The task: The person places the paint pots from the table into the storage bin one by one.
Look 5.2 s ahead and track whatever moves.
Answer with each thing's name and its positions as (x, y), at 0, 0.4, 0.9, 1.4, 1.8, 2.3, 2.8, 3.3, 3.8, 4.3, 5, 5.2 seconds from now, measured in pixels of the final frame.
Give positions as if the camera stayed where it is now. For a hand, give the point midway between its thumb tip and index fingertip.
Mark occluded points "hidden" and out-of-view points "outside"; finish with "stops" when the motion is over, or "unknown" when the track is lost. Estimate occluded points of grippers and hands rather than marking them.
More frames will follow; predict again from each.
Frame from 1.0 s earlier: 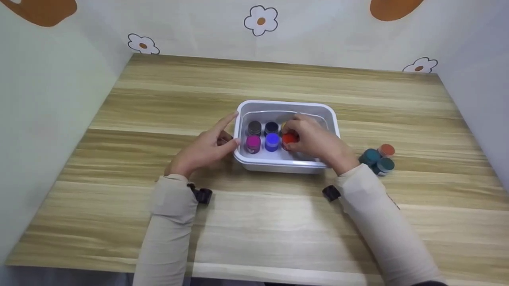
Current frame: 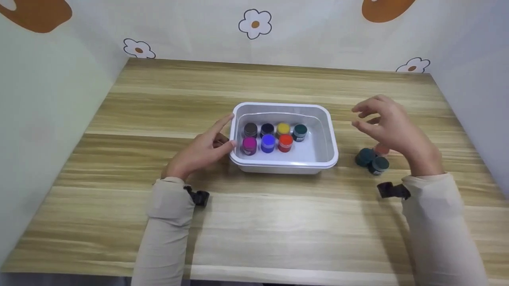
brown paint pot: (382, 149) (382, 149) (382, 148) (360, 130) (315, 134) (302, 142) stops
dark green paint pot: (379, 165) (379, 165) (379, 165) (379, 165) (379, 165) (379, 165) (379, 165) (379, 165) (379, 165) (379, 165) (387, 160) (385, 149)
right hand: (349, 122) (373, 148) (373, 148) (354, 129) (310, 134) (294, 144) (292, 145) (300, 137) (356, 132) (375, 164) (382, 162) (380, 151)

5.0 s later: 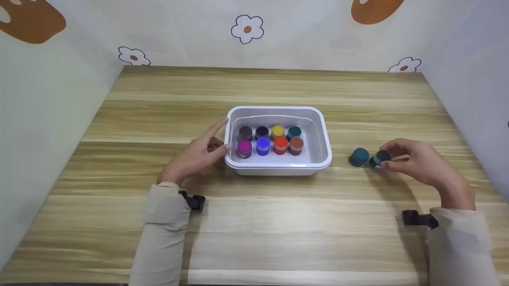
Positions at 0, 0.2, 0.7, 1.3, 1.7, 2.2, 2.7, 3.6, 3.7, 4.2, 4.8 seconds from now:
dark green paint pot: (380, 160) (377, 149) (313, 138) (254, 153) (246, 157) stops
teal paint pot: (359, 156) (359, 156) (359, 156) (359, 156) (359, 156) (359, 156) (359, 156) (359, 156) (357, 157) (359, 156) (315, 130)
right hand: (376, 161) (373, 151) (311, 141) (251, 155) (242, 160) (241, 161) (246, 154) (353, 147) (353, 153) (354, 154) (314, 133)

